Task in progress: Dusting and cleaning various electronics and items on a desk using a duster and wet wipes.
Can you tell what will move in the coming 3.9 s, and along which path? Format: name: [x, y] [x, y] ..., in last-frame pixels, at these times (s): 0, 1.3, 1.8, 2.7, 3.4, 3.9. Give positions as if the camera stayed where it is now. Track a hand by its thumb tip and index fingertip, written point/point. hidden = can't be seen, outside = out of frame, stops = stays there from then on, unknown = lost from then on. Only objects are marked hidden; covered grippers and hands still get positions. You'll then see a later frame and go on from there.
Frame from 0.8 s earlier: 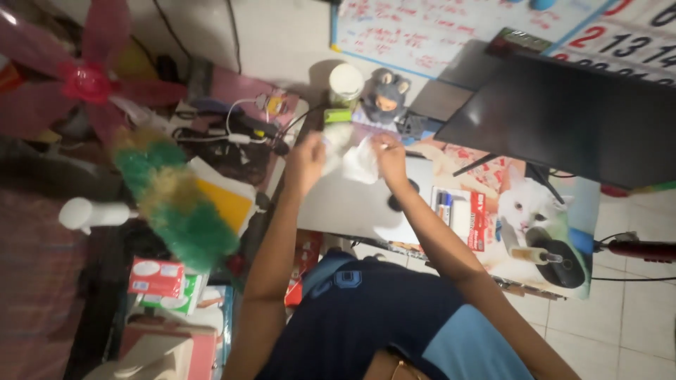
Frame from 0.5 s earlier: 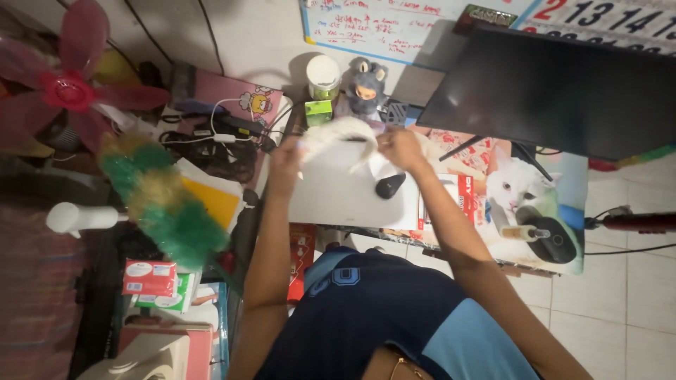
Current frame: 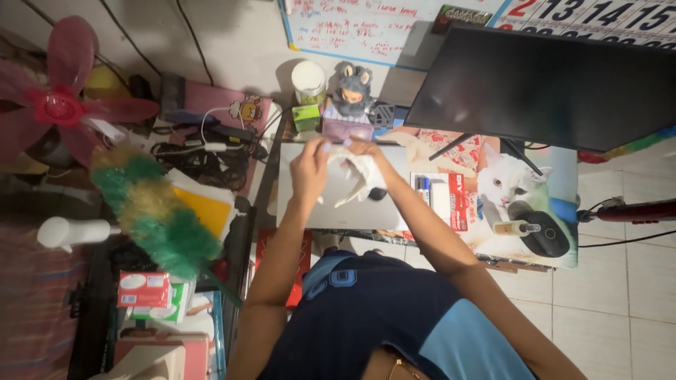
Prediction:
white fuzzy headband: [344, 156] [565, 47] [486, 96] stops
white wet wipe: [369, 175] [511, 97] [437, 101] [260, 134] [252, 119] hidden
black brush with blue bristles: [187, 116] [187, 116] [187, 116] hidden [240, 100] [360, 178]
left hand: [325, 149]/[326, 143] [487, 51]/[501, 42] [422, 73]/[433, 52] [199, 114]/[195, 101] [222, 116]/[218, 105] [357, 166]/[356, 139]
right hand: [348, 141]/[340, 148] [540, 68]/[540, 64] [445, 110]/[459, 83] [260, 129]/[256, 120] [261, 76]/[235, 106] [366, 184]/[362, 167]

